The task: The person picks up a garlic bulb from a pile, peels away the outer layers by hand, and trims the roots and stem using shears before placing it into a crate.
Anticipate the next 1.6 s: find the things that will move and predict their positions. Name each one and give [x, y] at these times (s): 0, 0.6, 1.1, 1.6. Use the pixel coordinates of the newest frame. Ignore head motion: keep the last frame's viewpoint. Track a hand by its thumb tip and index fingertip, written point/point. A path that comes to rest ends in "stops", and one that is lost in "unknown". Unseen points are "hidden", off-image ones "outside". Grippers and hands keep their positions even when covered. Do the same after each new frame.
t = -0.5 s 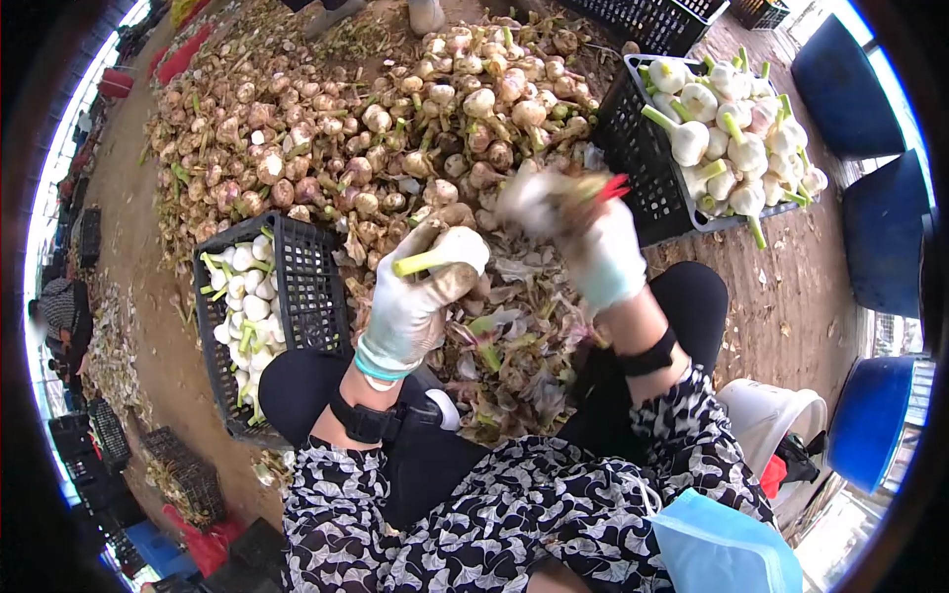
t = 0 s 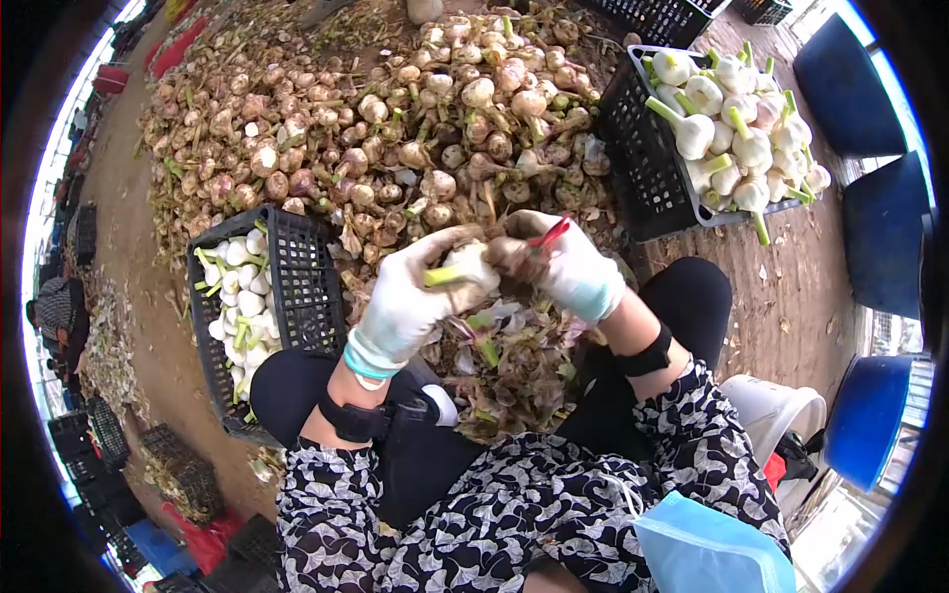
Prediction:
peeled white garlic bulb with green stem: [470, 268] [470, 256] [475, 258] [439, 254]
red-handled shears: [550, 236] [546, 255] [537, 246] [551, 232]
unpeeled brownish garlic bulb: [512, 256] [515, 262] [518, 269] [493, 248]
left hand: [486, 293]/[472, 228] [478, 274]/[456, 218] [485, 283]/[462, 216] [415, 229]/[428, 193]
right hand: [496, 246]/[496, 242] [507, 257]/[525, 252] [520, 261]/[517, 259] [522, 257]/[500, 233]

